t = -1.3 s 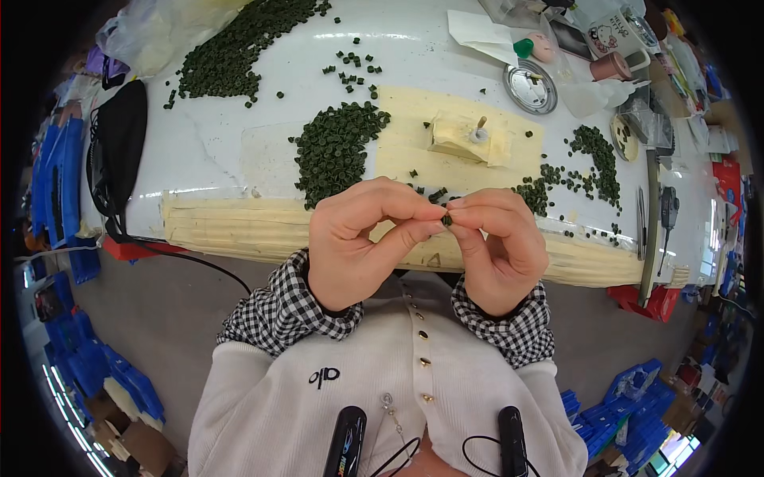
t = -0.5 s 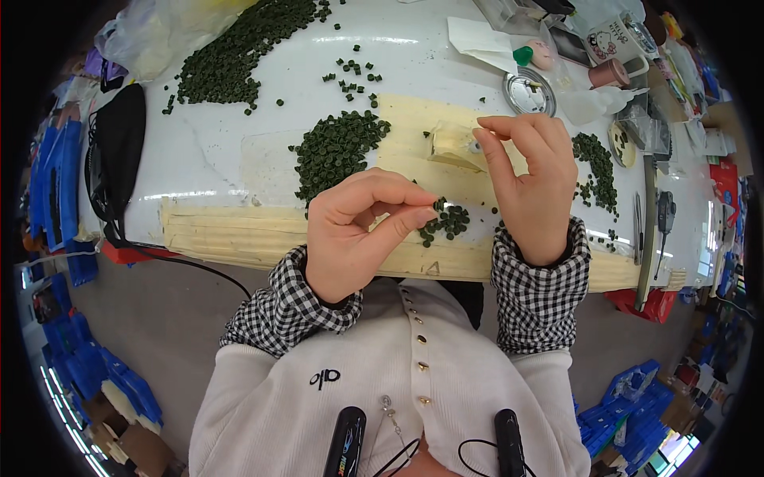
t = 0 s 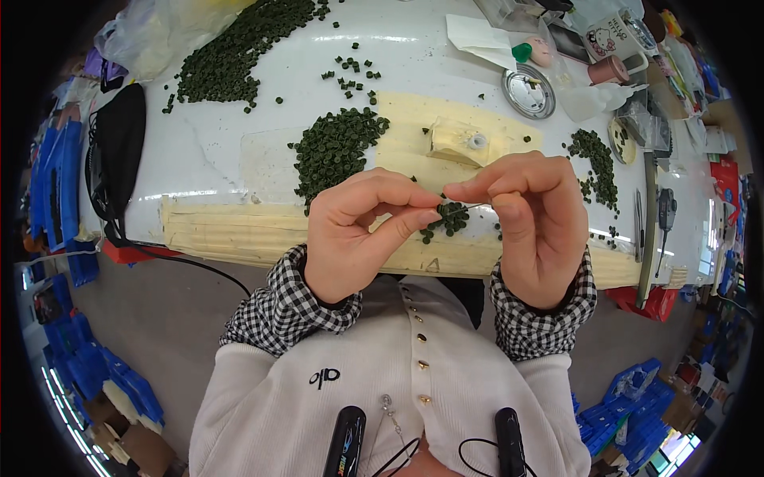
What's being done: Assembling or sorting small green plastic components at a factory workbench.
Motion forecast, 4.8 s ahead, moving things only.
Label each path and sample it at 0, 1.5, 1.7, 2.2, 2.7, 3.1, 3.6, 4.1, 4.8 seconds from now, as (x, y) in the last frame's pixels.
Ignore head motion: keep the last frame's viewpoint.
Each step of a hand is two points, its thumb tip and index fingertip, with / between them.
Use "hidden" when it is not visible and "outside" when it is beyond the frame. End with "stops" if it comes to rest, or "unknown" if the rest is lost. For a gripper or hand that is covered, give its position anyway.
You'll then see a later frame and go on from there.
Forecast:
wooden-handled needle applicator: (489, 204) (486, 132) stops
small green plastic component: (441, 209) (433, 203) (433, 204) (432, 214) (434, 216) (435, 215) (435, 216) (402, 220) hidden
left hand: (422, 221)/(428, 204) (416, 217)/(420, 197) (416, 217)/(421, 200) (414, 225)/(421, 207) (407, 220)/(423, 208) (409, 220)/(425, 207) (419, 223)/(426, 209) (382, 222)/(389, 212) (364, 160)/(358, 155)
right hand: (502, 195)/(496, 185) (459, 219)/(458, 197) (448, 233)/(441, 201) (447, 240)/(440, 211) (446, 239)/(439, 213) (446, 240)/(440, 214) (447, 239)/(441, 214) (517, 213)/(523, 203) (498, 211)/(501, 203)

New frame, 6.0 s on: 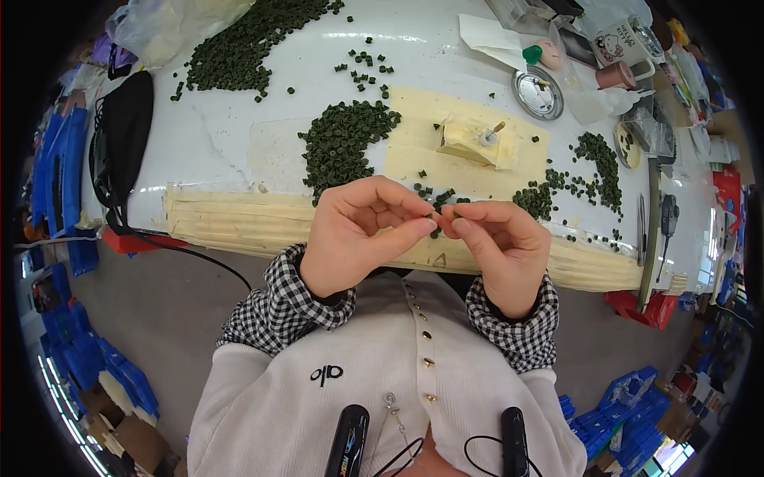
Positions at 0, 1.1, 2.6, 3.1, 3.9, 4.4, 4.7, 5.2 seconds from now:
small green plastic component: (430, 217) (445, 215) (452, 221) (444, 211) (446, 216) (450, 212) (448, 203) (441, 193)
left hand: (420, 230)/(425, 211) (431, 231)/(435, 213) (432, 229)/(438, 210) (426, 217)/(434, 203) (429, 220)/(437, 204) (426, 217)/(437, 200) (429, 210)/(436, 193) (423, 200)/(430, 183)
right hand: (458, 226)/(454, 210) (455, 226)/(451, 209) (453, 228)/(457, 206) (450, 238)/(450, 210) (450, 244)/(450, 216) (455, 239)/(457, 210) (489, 207)/(504, 171) (516, 133)/(525, 123)

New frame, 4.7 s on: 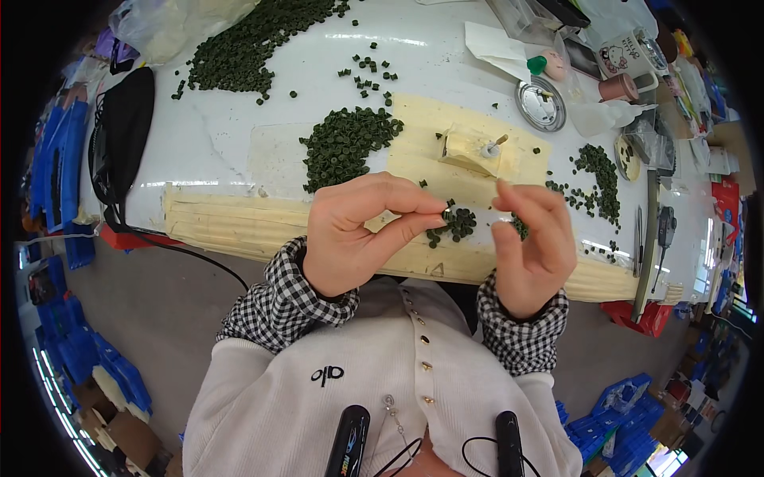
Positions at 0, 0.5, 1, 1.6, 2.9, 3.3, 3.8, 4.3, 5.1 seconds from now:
wooden-handled needle applicator: (500, 141) (504, 145) (493, 212) (495, 215) (498, 140) stops
small green plastic component: hidden hidden hidden hidden hidden hidden (405, 209) (449, 228) (453, 229)
small green plastic cap: hidden hidden hidden hidden hidden hidden (491, 211) (467, 225) (458, 226)
left hand: (428, 221)/(436, 205) (422, 211)/(430, 194) (426, 222)/(435, 209) (428, 225)/(437, 212) (366, 208)/(364, 199) (364, 194)/(365, 189) (396, 216)/(404, 198) (435, 237)/(449, 219) (437, 233)/(447, 220)
right hand: (488, 220)/(505, 184) (518, 146)/(527, 136) (482, 213)/(484, 199) (491, 213)/(495, 198) (500, 231)/(506, 228) (500, 230)/(504, 216) (492, 230)/(494, 212) (468, 237)/(466, 220) (453, 240)/(463, 226)

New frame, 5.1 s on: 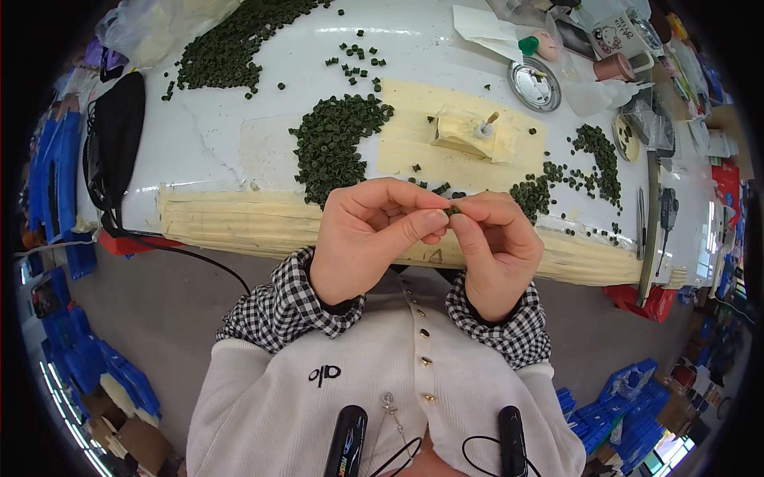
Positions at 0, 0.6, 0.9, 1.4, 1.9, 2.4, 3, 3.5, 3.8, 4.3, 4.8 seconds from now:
wooden-handled needle applicator: (492, 119) (492, 119) (492, 119) (492, 119) (492, 119) (492, 119) (492, 119) (500, 189) (490, 203) (492, 200) (488, 120)
small green plastic component: (449, 212) (448, 207) (447, 206) (445, 208) (445, 213) (448, 213) (435, 201) (443, 210) (444, 214) (444, 212) (428, 194)
left hand: (432, 217)/(443, 204) (433, 219)/(441, 198) (427, 218)/(436, 197) (425, 219)/(435, 202) (425, 221)/(435, 207) (427, 223)/(438, 205) (416, 212)/(427, 194) (422, 220)/(433, 205) (423, 222)/(436, 206) (423, 221)/(435, 207) (410, 207)/(417, 187)
right hand: (450, 224)/(459, 209) (447, 228)/(453, 204) (446, 230)/(450, 206) (446, 231)/(449, 205) (447, 230)/(451, 210) (448, 230)/(454, 208) (501, 122)/(510, 112) (504, 184)/(505, 169) (487, 195)/(486, 183) (507, 196)/(501, 184) (499, 124)/(507, 112)

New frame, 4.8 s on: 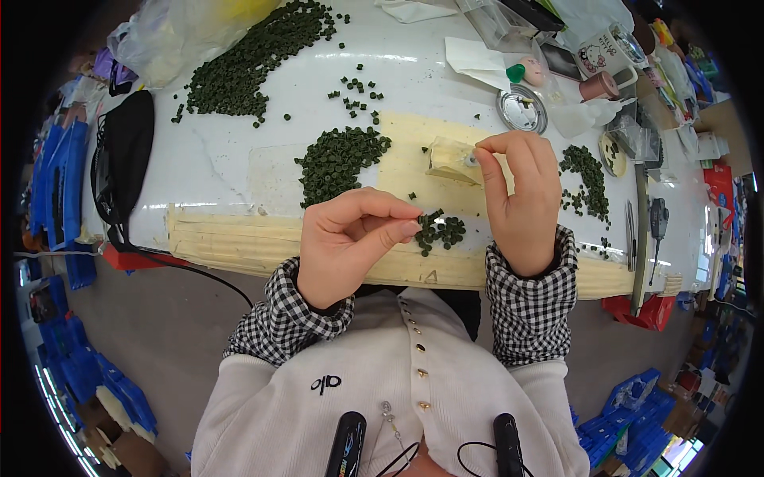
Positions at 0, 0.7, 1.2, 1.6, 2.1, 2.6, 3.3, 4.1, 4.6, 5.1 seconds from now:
small green plastic component: (423, 219) (429, 230) (431, 230) (430, 232) (433, 229) (436, 235) (397, 238) hidden hidden hidden
left hand: (407, 232)/(412, 214) (412, 241)/(421, 222) (412, 240)/(424, 223) (413, 239)/(422, 225) (415, 241)/(423, 223) (417, 245)/(429, 229) (386, 245)/(387, 237) (355, 206)/(353, 201) (360, 191)/(360, 182) (391, 221)/(401, 206)
right hand: (487, 152)/(494, 142) (443, 257)/(437, 224) (443, 257)/(438, 225) (442, 259)/(435, 227) (458, 254)/(453, 223) (454, 263)/(444, 233) (510, 242)/(515, 229) (498, 237)/(507, 230) (510, 228)/(513, 224) (471, 243)/(469, 228)

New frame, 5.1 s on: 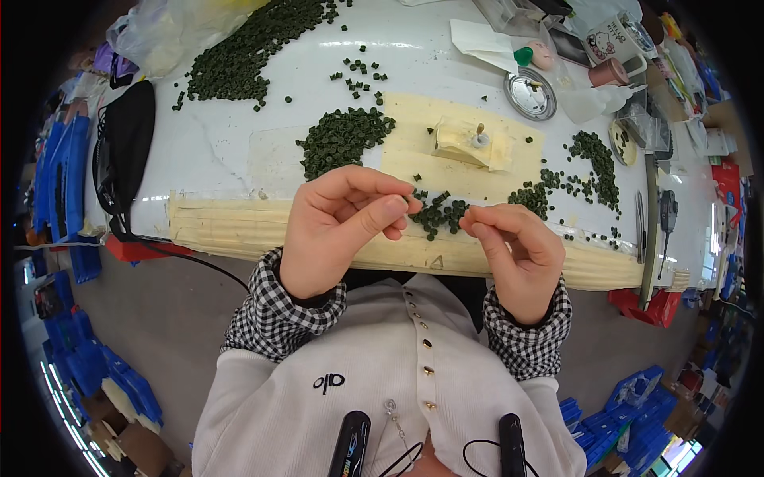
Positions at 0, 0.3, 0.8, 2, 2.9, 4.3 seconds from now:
small green plastic component: (403, 198) (433, 218) (448, 226) (450, 224) (447, 223) (445, 230)
small green plastic cap: hidden (468, 225) (471, 221) (453, 221) hidden hidden
left hand: (393, 202)/(404, 187) (421, 224)/(435, 205) (434, 242)/(442, 219) (435, 232)/(437, 221) (427, 235)/(438, 214) (427, 241)/(438, 221)
right hand: (478, 227)/(476, 211) (470, 236)/(467, 214) (472, 233)/(470, 215) (452, 247)/(457, 222) (454, 246)/(453, 222) (453, 247)/(451, 225)

